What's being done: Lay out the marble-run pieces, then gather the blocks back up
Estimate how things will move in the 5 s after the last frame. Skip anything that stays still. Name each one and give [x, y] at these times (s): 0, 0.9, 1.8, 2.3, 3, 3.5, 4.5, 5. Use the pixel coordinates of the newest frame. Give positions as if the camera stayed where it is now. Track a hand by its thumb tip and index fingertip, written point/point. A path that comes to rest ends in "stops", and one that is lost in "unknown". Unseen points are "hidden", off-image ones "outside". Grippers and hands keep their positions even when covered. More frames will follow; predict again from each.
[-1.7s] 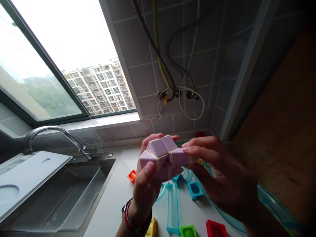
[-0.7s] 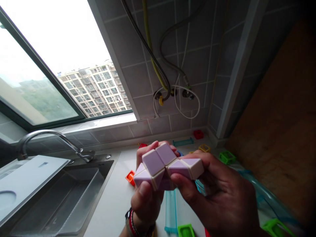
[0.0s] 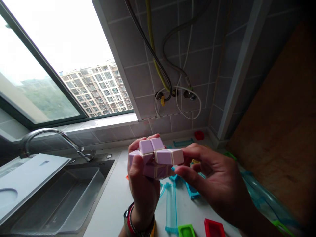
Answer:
lilac snake twist puzzle: [155, 158] [165, 161] [165, 159] [165, 157] [168, 156] [169, 157] [151, 148] [143, 188]
left hand: [135, 153]/[145, 143] [144, 150]/[154, 145] [157, 153]/[161, 143] [158, 151]/[159, 138] [158, 159]/[158, 141] [161, 160]/[162, 142] [136, 143]/[135, 133] [156, 217]/[129, 176]
right hand: [175, 169]/[175, 162] [183, 165]/[169, 148] [182, 165]/[169, 146] [179, 161]/[173, 143] [179, 165]/[174, 166] [180, 166]/[176, 155] [196, 210]/[186, 209] unknown

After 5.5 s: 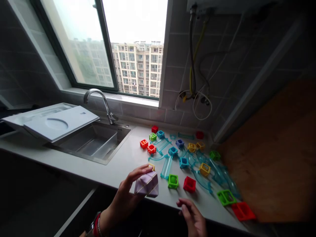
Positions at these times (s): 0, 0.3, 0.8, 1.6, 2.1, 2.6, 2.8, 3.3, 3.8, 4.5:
lilac snake twist puzzle: [147, 184] [159, 212] [181, 208] [143, 137] [142, 130] stops
left hand: [147, 189]/[146, 172] [164, 224]/[158, 198] [177, 217]/[174, 189] [145, 139]/[139, 133] [142, 126]/[140, 126] [137, 132]/[136, 132] [131, 157]/[131, 156] [136, 168]/[134, 168] [139, 173]/[137, 168] [145, 207]/[142, 203]
right hand: [181, 206]/[174, 201] [179, 208]/[162, 207] [191, 226]/[194, 204] [206, 199]/[203, 197] [200, 200]/[201, 205] [200, 200]/[200, 204] [201, 200]/[200, 202] [202, 197]/[201, 199] [197, 200]/[201, 197] [197, 202]/[200, 197]

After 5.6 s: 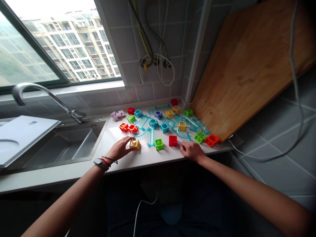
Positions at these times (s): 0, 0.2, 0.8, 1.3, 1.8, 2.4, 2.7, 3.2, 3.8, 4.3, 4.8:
yellow marble-run cube: [135, 145] [133, 144] [144, 145] [142, 141] [140, 141] [142, 127] [156, 123] [153, 123] [156, 125] [162, 131] [162, 131]
orange marble-run cube: [212, 140] [212, 140] [212, 140] [212, 134] [201, 139] [188, 144] stops
green marble-run cube: [200, 138] [200, 138] [200, 138] [200, 138] [195, 135] [196, 123] [181, 120] [170, 122] [180, 115] [212, 109] [212, 108]
left hand: [136, 148]/[136, 141] [136, 148]/[134, 141] [147, 148]/[143, 142] [144, 144]/[140, 137] [140, 145]/[139, 138] [143, 130]/[140, 122] [155, 126]/[155, 117] [153, 124]/[152, 119] [156, 130]/[155, 122] [158, 131]/[160, 121] [189, 114]/[187, 108]
right hand: [182, 147]/[182, 148] [181, 147]/[182, 149] [184, 143]/[184, 146] [205, 131]/[204, 132] [196, 135]/[195, 129] [196, 124]/[198, 117] [181, 123]/[184, 113] [168, 122]/[166, 114] [180, 115]/[181, 109] [217, 105]/[210, 105] [220, 105]/[213, 106]

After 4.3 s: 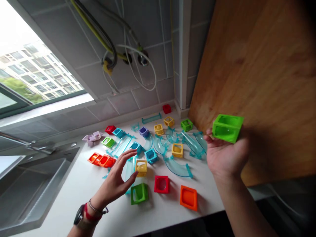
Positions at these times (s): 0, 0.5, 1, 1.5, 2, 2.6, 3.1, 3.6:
green marble-run cube: [228, 128] [235, 128] [233, 127] [201, 138] [175, 149] [176, 153] [177, 153] [176, 140]
green marble-run cube: [186, 124] [186, 124] [180, 119] [160, 141] [153, 150] [154, 153] [155, 153] [158, 146]
left hand: [137, 172]/[139, 154] [188, 130]/[184, 120] [183, 122]/[181, 114] [160, 135]/[160, 125] [146, 142]/[156, 137] [147, 145]/[158, 142] [147, 146]/[159, 143] [152, 143]/[158, 134]
right hand: [239, 125]/[223, 123] [247, 124]/[230, 125] [244, 121]/[228, 123] [195, 148]/[204, 123] [171, 157]/[180, 136] [172, 160]/[181, 139] [173, 161]/[180, 139] [179, 149]/[185, 133]

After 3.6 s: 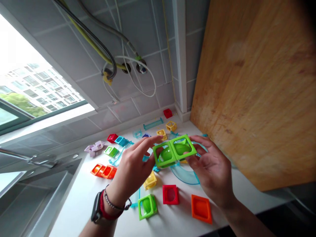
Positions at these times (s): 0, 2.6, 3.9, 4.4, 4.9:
green marble-run cube: [183, 147] outside [51, 202] [34, 221] [46, 215]
green marble-run cube: [164, 154] outside [65, 208] outside [56, 234]
green marble-run cube: [111, 151] [111, 151] [98, 153] [79, 191] [71, 194]

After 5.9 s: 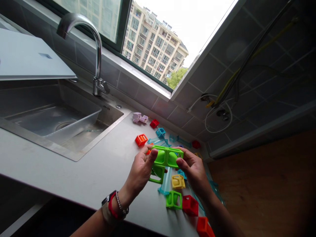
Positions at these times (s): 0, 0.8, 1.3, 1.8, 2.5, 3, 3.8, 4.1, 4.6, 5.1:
green marble-run cube: [159, 156] [161, 160] [153, 153] [163, 163] [177, 182] [178, 183] [178, 182] [180, 187] [175, 204] [176, 203]
green marble-run cube: [157, 174] [161, 180] [161, 167] [170, 180] [181, 200] [181, 203] [179, 201] [179, 206] hidden hidden
green marble-run cube: [175, 157] [177, 161] [169, 148] [180, 160] [198, 184] [199, 186] [198, 185] [202, 196] [197, 218] [196, 218]
green marble-run cube: [174, 200] [174, 200] [174, 200] [177, 201] [198, 208] [195, 205] [192, 203] [192, 212] hidden hidden
left hand: [157, 148]/[159, 148] [175, 172]/[164, 149] [168, 157]/[163, 147] [170, 162]/[173, 163] [187, 182]/[184, 181] [189, 187]/[180, 180] [190, 189]/[179, 178] [195, 205]/[186, 181] [183, 224]/[194, 193] [184, 228]/[190, 202]
right hand: [176, 159]/[172, 152] [178, 160]/[175, 155] [186, 183]/[186, 166] [173, 211]/[178, 206] [203, 214]/[205, 201] [197, 211]/[201, 195] [193, 209]/[196, 194] [188, 214]/[193, 198] [180, 227]/[185, 209] [182, 226]/[184, 207]

